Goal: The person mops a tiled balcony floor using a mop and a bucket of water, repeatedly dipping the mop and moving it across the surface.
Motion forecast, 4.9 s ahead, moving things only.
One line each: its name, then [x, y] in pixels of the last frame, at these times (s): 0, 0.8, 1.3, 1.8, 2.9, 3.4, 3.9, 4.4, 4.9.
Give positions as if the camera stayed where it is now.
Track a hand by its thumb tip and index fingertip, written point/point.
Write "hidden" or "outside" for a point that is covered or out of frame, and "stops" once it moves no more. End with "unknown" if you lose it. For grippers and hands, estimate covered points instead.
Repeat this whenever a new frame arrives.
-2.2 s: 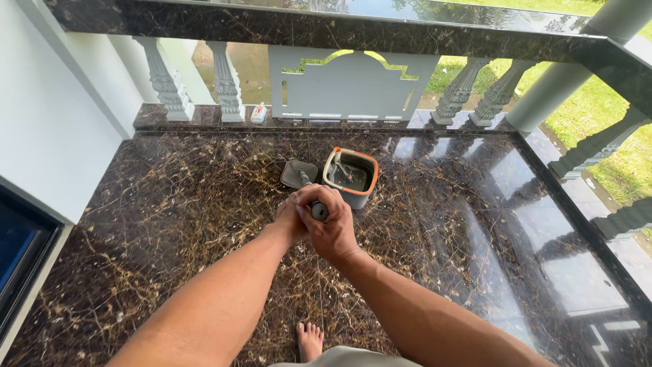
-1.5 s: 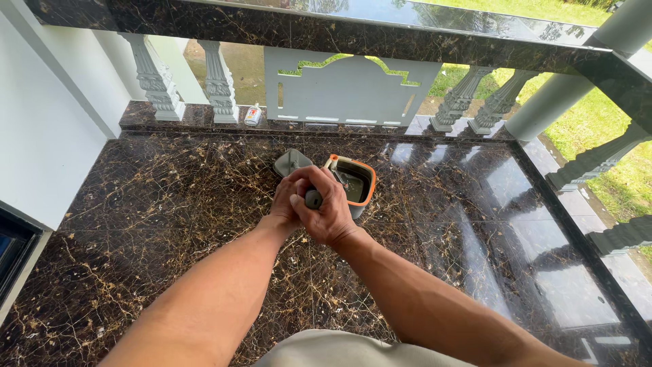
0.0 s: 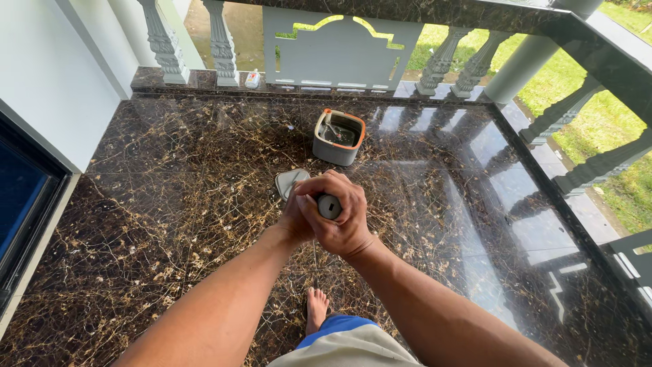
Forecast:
grey flat mop: [292, 183] [289, 56] [290, 42] [287, 60] [303, 223] outside outside outside outside
left hand: [341, 205]/[335, 199] [307, 101]/[304, 91] [307, 87]/[305, 78] [305, 75]/[316, 79] [329, 199]/[341, 201] [358, 325]/[379, 331] outside outside outside
right hand: [305, 198]/[305, 192] [286, 77]/[286, 72] [288, 55]/[287, 50] [293, 62]/[294, 59] [333, 254]/[329, 247] outside outside outside outside

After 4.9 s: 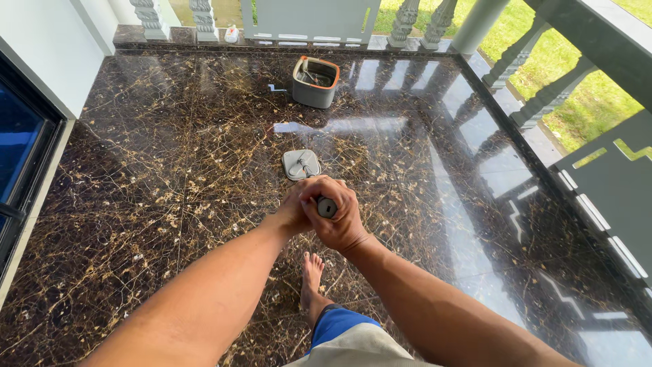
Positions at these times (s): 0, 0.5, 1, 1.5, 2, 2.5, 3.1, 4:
grey flat mop: [302, 166] [300, 82] [302, 72] [311, 133] [330, 230] [381, 339] [394, 266] [366, 95]
left hand: [334, 204]/[332, 195] [324, 118]/[323, 113] [330, 103]/[323, 100] [349, 117]/[356, 114] [363, 170]/[378, 173] [406, 261]/[422, 263] [409, 252]/[415, 273] [391, 143]/[386, 135]
right hand: [307, 202]/[307, 197] [304, 89]/[305, 84] [313, 71]/[313, 66] [339, 115]/[336, 109] [372, 208]/[365, 201] [450, 366]/[444, 360] [422, 312]/[421, 304] [377, 121]/[382, 117]

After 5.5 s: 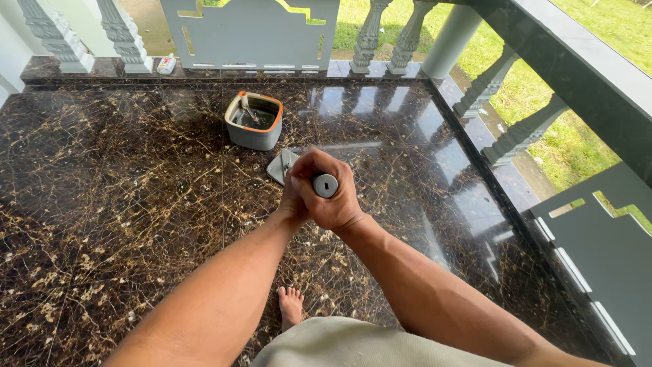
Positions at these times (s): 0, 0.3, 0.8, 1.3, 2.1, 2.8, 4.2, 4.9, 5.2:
grey flat mop: [284, 167] [294, 243] outside outside outside [328, 166] [336, 78] [365, 149] [394, 194]
left hand: [307, 160]/[319, 163] [350, 241]/[349, 236] [388, 361]/[385, 354] outside outside [364, 226]/[362, 217] [356, 114]/[350, 106] [392, 188]/[386, 174] [411, 230]/[403, 223]
right hand: [299, 180]/[298, 172] [320, 279]/[318, 270] outside outside outside [346, 222]/[346, 218] [352, 82]/[351, 78] [387, 175]/[386, 172] [429, 232]/[428, 229]

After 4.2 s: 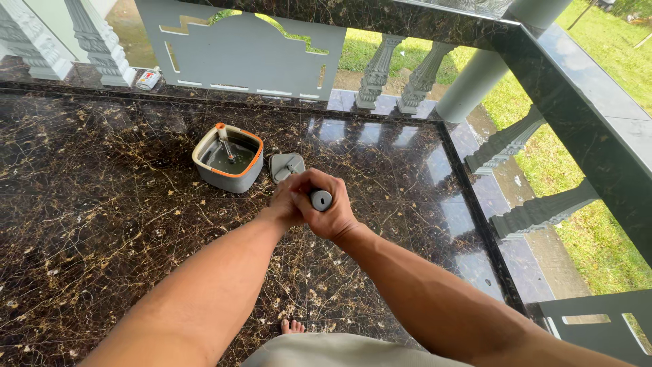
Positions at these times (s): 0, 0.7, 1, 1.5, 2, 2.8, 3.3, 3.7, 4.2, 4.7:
grey flat mop: [287, 168] [281, 338] outside outside outside outside outside [349, 230] [338, 151] [343, 162]
left hand: [318, 206]/[313, 192] outside/[326, 343] outside outside outside outside outside [380, 273]/[373, 260] [363, 181]/[359, 169] [368, 201]/[360, 188]
right hand: [296, 195]/[295, 190] outside outside outside unknown

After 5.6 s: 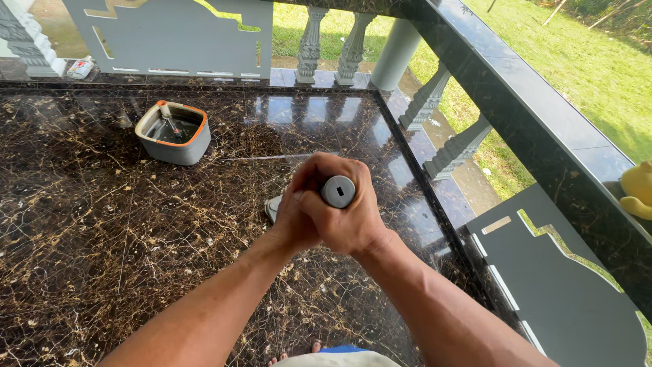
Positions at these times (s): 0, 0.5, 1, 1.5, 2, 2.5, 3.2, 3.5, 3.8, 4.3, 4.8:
grey flat mop: [274, 208] [302, 191] [307, 132] [327, 83] [313, 57] [294, 41] [299, 42] [307, 57] [315, 84] [310, 123] [312, 199]
left hand: [340, 212]/[336, 184] [356, 217]/[350, 214] [347, 161]/[343, 158] [354, 117]/[348, 115] [338, 94]/[335, 91] [314, 78]/[311, 74] [323, 91]/[319, 85] [333, 110]/[329, 99] [347, 130]/[344, 123] [341, 172]/[338, 165] [353, 239]/[346, 231]
right hand: [310, 202]/[306, 193] [331, 210]/[331, 204] [331, 140]/[334, 136] [346, 92]/[348, 88] [329, 68]/[331, 64] [299, 45]/[302, 41] [311, 56]/[312, 52] [324, 77]/[325, 72] [336, 110]/[338, 105] [337, 153]/[338, 147] [345, 242]/[344, 235]

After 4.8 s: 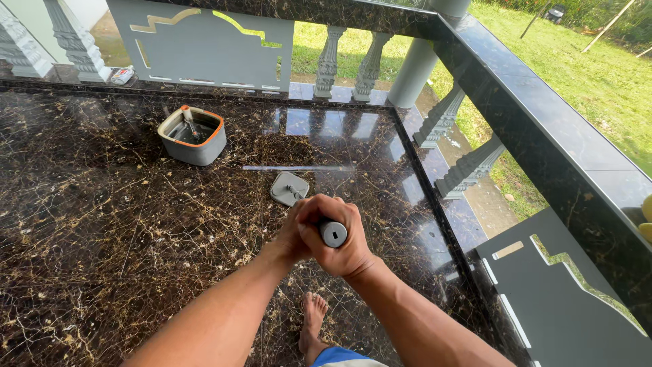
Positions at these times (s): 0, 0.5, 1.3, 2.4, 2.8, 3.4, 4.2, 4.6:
grey flat mop: [289, 190] [289, 198] [289, 107] [269, 41] [268, 38] [270, 73] [239, 164] [235, 241]
left hand: [334, 236]/[328, 227] [338, 263]/[336, 254] [320, 152]/[318, 143] [297, 87]/[296, 82] [293, 98]/[292, 92] [300, 124]/[296, 121] [287, 204]/[284, 186] [295, 277]/[290, 269]
right hand: [306, 228]/[306, 221] [313, 265]/[314, 260] [303, 120]/[307, 116] [279, 54]/[282, 51] [273, 53]/[275, 49] [280, 96]/[282, 91] [231, 192]/[235, 185] [229, 314]/[236, 303]

